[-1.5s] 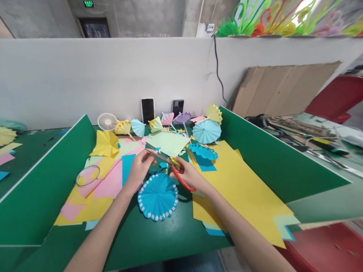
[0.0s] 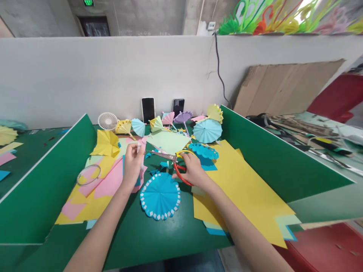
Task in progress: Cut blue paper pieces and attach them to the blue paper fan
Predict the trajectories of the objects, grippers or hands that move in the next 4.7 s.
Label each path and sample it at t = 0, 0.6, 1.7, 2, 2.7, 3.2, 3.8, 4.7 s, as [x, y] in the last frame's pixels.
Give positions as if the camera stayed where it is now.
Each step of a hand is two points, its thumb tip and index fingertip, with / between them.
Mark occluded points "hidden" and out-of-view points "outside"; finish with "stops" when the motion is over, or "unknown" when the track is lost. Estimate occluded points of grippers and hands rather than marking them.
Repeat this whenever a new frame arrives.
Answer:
thin roll of white double-sided tape: [138, 178] [142, 170] [147, 162] [153, 157] [146, 155] [136, 157] [144, 162] [147, 166]
left hand: [143, 147]/[141, 147] [155, 157]/[152, 153] [155, 154]/[152, 152] [165, 161]/[166, 161] [162, 160]/[161, 158] [153, 154]/[155, 152] [162, 179]/[159, 177] [163, 177]/[162, 178]
right hand: [170, 176]/[178, 155] [170, 173]/[177, 154] [177, 163]/[173, 161] [168, 164]/[167, 165] [177, 167]/[173, 168] [172, 172]/[167, 174] [167, 171]/[167, 173] [166, 174]/[165, 177]

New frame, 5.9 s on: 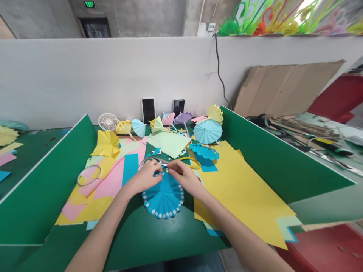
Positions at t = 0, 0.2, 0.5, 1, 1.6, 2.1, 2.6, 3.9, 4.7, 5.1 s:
blue pleated paper fan with white-dotted rim: [163, 194] [163, 193] [164, 193] [164, 191] [172, 160] [168, 162] [168, 174] [154, 158] [168, 210] [168, 210]
thin roll of white double-sided tape: [148, 166] [148, 166] [148, 166] [147, 166] [131, 147] [133, 148] [143, 152] [121, 148] [135, 160] [141, 158]
left hand: [161, 174]/[161, 177] [162, 173]/[161, 176] [163, 173]/[162, 177] [161, 170]/[160, 173] [156, 157]/[158, 152] [153, 156]/[154, 157] [159, 159]/[158, 163] [140, 151]/[141, 155] [137, 144]/[138, 146] [143, 147]/[145, 149]
right hand: [169, 170]/[168, 169] [170, 169]/[170, 170] [167, 172]/[166, 172] [168, 170]/[165, 168] [185, 165]/[179, 157] [180, 156]/[178, 158] [171, 167]/[174, 157] [175, 167]/[173, 162] [173, 183]/[180, 188] [180, 174]/[184, 168]

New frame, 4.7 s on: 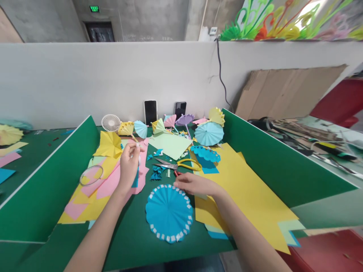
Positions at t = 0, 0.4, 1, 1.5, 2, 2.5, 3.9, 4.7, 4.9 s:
thin roll of white double-sided tape: [138, 161] [144, 159] [142, 162] [140, 173] hidden hidden hidden [131, 154] [132, 153]
left hand: [140, 145]/[141, 147] [146, 148]/[147, 150] [146, 149]/[148, 144] [152, 152]/[147, 143] [158, 157]/[154, 146] [159, 156]/[155, 146] [160, 157]/[155, 144] [155, 160]/[157, 159] [155, 160]/[157, 161]
right hand: [174, 184]/[182, 189] [182, 175]/[185, 169] [179, 173]/[182, 165] [172, 179]/[177, 170] [173, 178]/[177, 172] [175, 178]/[177, 173] [174, 175]/[180, 170] [175, 177]/[179, 165] [175, 177]/[178, 165]

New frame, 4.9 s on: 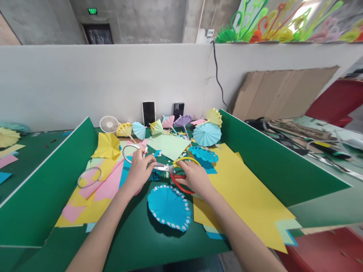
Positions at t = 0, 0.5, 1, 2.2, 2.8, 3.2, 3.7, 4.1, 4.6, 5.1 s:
red and yellow handled scissors: [172, 168] [175, 171] [176, 171] [197, 174] stops
blue pleated paper fan with white-dotted rim: [168, 208] [168, 208] [168, 208] [168, 208] [169, 214] [165, 182] [169, 171] [165, 174] [168, 188] [171, 194]
thin roll of white double-sided tape: [130, 154] [122, 153] hidden [132, 153] [134, 153] [130, 153] [136, 157] [142, 161] [150, 165] [151, 165]
left hand: [154, 161]/[155, 162] [144, 153]/[146, 154] unknown
right hand: [174, 178]/[176, 166] [177, 177]/[180, 168] [180, 173]/[174, 166] [171, 179]/[167, 176] [171, 190]/[163, 183] [177, 167]/[179, 164] [184, 160]/[188, 160] [182, 161]/[183, 162] [172, 172]/[168, 174] [172, 172]/[167, 172]

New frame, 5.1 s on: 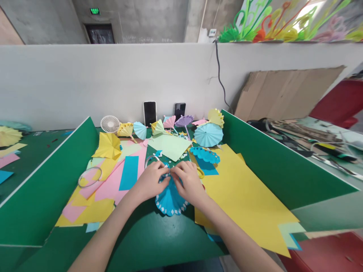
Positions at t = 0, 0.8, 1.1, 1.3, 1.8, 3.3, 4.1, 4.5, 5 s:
red and yellow handled scissors: [199, 175] [199, 175] [199, 175] [199, 175] [199, 175] [177, 171] stops
blue pleated paper fan with white-dotted rim: [171, 195] [173, 196] [172, 194] [171, 193] [174, 196] [165, 202] stops
thin roll of white double-sided tape: [152, 165] [152, 165] [152, 164] [152, 164] [154, 164] hidden [146, 171] [151, 175] [151, 175]
left hand: [169, 176]/[171, 177] [167, 175]/[168, 180] [168, 175]/[168, 181] [168, 175]/[167, 180] [167, 174]/[168, 181] [152, 159]/[153, 159] [153, 156]/[148, 142] [158, 163]/[150, 144] [159, 163]/[151, 144]
right hand: [173, 173]/[168, 173] [172, 175]/[169, 177] [171, 173]/[169, 175] [170, 173]/[170, 175] [170, 174]/[169, 170] [181, 178]/[183, 172] [175, 180]/[184, 174] [173, 182]/[183, 177] [174, 182]/[184, 178]

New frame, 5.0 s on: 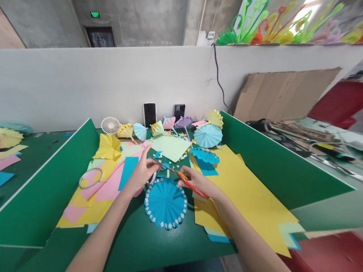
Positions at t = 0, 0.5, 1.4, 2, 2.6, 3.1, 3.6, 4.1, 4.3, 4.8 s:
blue pleated paper fan with white-dotted rim: [166, 203] [166, 203] [166, 203] [166, 203] [166, 203] [166, 203] [166, 203] [169, 199] stops
thin roll of white double-sided tape: [151, 176] [151, 176] [131, 154] [136, 159] [143, 163] [151, 166] [144, 167] [148, 169] stops
left hand: [159, 164]/[151, 145] [159, 164]/[152, 145] [156, 160]/[157, 157] [155, 162]/[156, 164] [157, 160]/[160, 163] [165, 169]/[170, 168] [163, 182]/[164, 180] [165, 179]/[166, 179] stops
right hand: [175, 183]/[184, 179] [174, 183]/[185, 178] [175, 177]/[184, 170] [178, 177]/[182, 170] [185, 174]/[181, 168] [175, 171]/[174, 174] [174, 171]/[172, 175] [170, 176]/[168, 179] stops

